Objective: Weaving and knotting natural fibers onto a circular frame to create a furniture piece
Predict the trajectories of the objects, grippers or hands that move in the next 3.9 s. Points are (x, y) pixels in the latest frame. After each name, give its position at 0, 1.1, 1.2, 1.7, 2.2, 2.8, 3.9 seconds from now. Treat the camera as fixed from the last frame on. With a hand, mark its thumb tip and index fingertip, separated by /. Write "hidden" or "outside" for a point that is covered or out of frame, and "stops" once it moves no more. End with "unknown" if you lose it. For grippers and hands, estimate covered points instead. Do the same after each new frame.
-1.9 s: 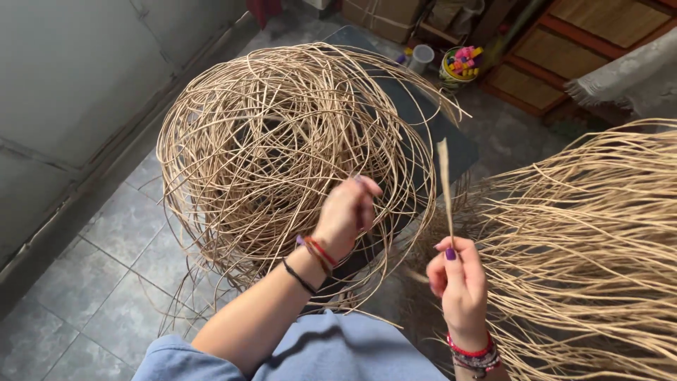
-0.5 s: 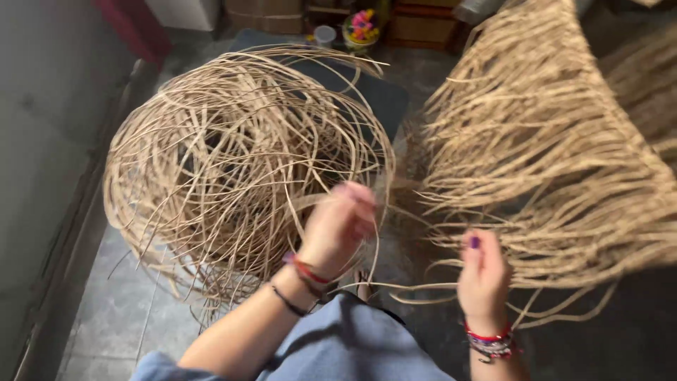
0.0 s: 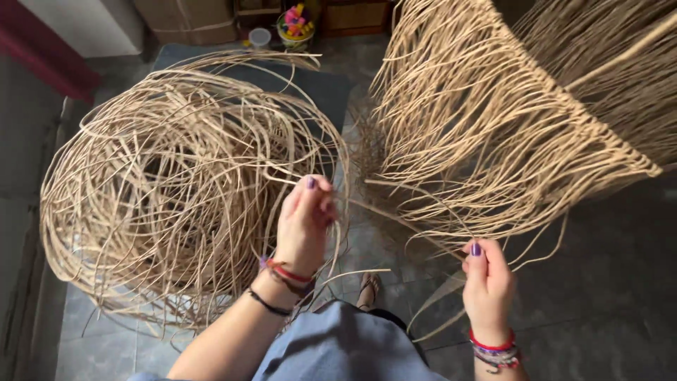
long tan fiber strand: (397, 220) (430, 232) (417, 222) (420, 198) (440, 261) (438, 235) (482, 270)
left hand: (335, 202)/(344, 197) (403, 211)/(415, 222) (371, 181)/(387, 196) (347, 169)/(364, 184) (405, 227)/(416, 236) (395, 210)/(407, 216) (456, 248)/(476, 237)
right hand: (474, 249)/(463, 249) (460, 242)/(450, 244) (476, 249)/(464, 249) (468, 255)/(457, 254) (472, 244)/(455, 242) (483, 251)/(476, 247) (503, 283)/(494, 282)

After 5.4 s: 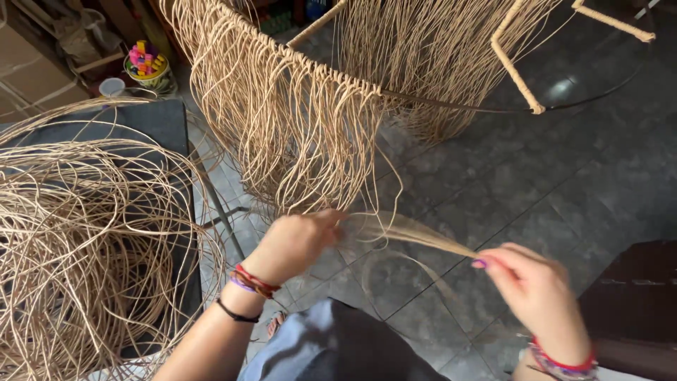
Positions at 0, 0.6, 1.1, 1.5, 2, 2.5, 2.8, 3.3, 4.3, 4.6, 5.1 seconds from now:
long tan fiber strand: (418, 237) (405, 247) (407, 252) (413, 246) (425, 229) (416, 196) (419, 172) (417, 66) (424, 121) (434, 156) (417, 135)
left hand: (343, 237)/(348, 218) (377, 262)/(381, 209) (381, 271)/(391, 222) (365, 256)/(371, 242) (360, 220)/(368, 217) (345, 191)/(348, 185) (357, 186)/(370, 174) (414, 175)/(428, 154) (434, 127)/(432, 137) (430, 113)/(428, 106) (421, 154)/(417, 143)
right hand: (481, 263)/(474, 260) (435, 256)/(438, 259) (436, 259)/(438, 260) (444, 255)/(443, 258) (474, 240)/(471, 253) (466, 213)/(466, 216) (486, 185)/(473, 177) (475, 98)/(468, 77) (427, 164)/(426, 159) (446, 142)/(441, 130) (425, 152)/(419, 161)

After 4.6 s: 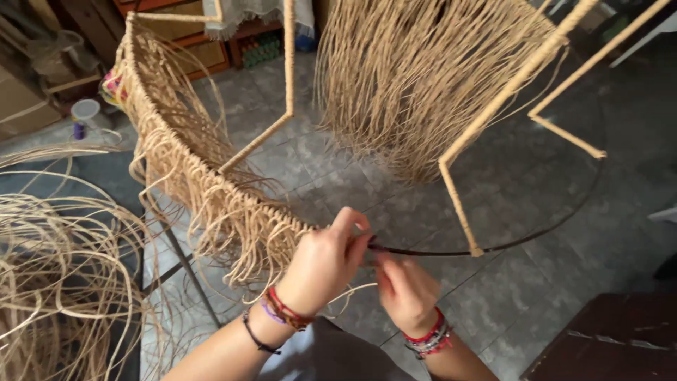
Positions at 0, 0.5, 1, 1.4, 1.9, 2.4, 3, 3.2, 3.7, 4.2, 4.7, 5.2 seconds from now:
long tan fiber strand: (365, 284) (354, 249) (344, 240) (343, 231) (337, 233) (340, 237) (337, 242) (342, 239) (337, 235) (340, 245) stops
left hand: (364, 237)/(362, 231) (354, 277)/(351, 264) (341, 269)/(350, 274) (353, 263)/(352, 276) (337, 276)/(335, 290) (350, 252)/(352, 277) (349, 273)/(344, 287) (348, 283)/(345, 291) (357, 247)/(351, 256) (353, 272)/(348, 282) (349, 289)/(339, 284) (326, 294)/(321, 268)
right hand: (379, 267)/(376, 253) (362, 267)/(357, 274) (361, 245)/(355, 239) (362, 237)/(349, 224) (354, 232)/(343, 225) (361, 235)/(347, 229) (360, 239)/(345, 228) (362, 237)/(349, 227) (363, 237)/(349, 225) (363, 240)/(350, 227) (360, 244)/(347, 236) (351, 260)/(342, 255)

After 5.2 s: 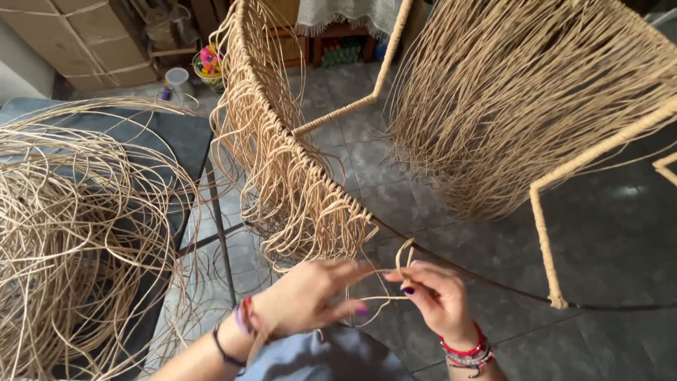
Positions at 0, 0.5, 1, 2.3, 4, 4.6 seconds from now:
long tan fiber strand: (402, 267) (393, 268) (392, 260) (374, 259) (436, 247) (436, 247)
left hand: (366, 314)/(366, 283) (386, 272)/(404, 256) (381, 205)/(386, 235) (335, 259)/(331, 286) (308, 270)/(296, 240) (56, 348)/(66, 322)
right hand: (404, 284)/(392, 275) (398, 290)/(388, 285) (400, 296)/(404, 287) (370, 308)/(369, 295) (312, 277)/(311, 238) (91, 369)/(72, 328)

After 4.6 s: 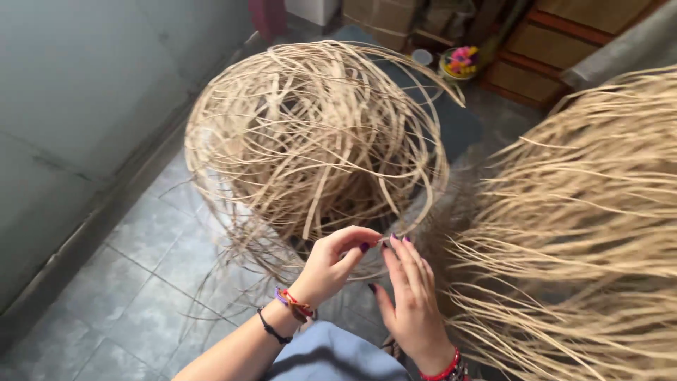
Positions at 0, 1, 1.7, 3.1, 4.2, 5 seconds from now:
long tan fiber strand: (389, 237) (379, 170) (365, 178) (452, 331) outside outside
left hand: (361, 250)/(379, 238) (373, 162)/(386, 157) (423, 165)/(449, 160) (440, 290)/(438, 293) outside (521, 380)/outside
right hand: (377, 285)/(385, 247) (390, 212)/(376, 208) (447, 227)/(439, 220) outside outside outside

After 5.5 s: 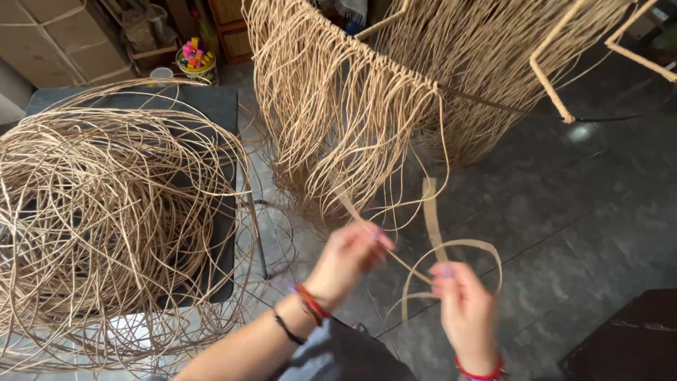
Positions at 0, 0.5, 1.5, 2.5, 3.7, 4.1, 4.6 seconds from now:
long tan fiber strand: (410, 269) (409, 276) (433, 246) (433, 275) (467, 248) (444, 195) (472, 115)
left hand: (371, 227)/(382, 242) (390, 236)/(412, 233) (343, 229)/(356, 225) (414, 277)/(423, 260) (420, 237)/(424, 236) (395, 181)/(396, 178) (443, 139)/(454, 131)
right hand: (449, 273)/(437, 274) (433, 293)/(418, 303) (517, 292)/(503, 284) (448, 278)/(445, 280) (500, 257)/(492, 261) (493, 222)/(491, 226) (526, 139)/(516, 128)

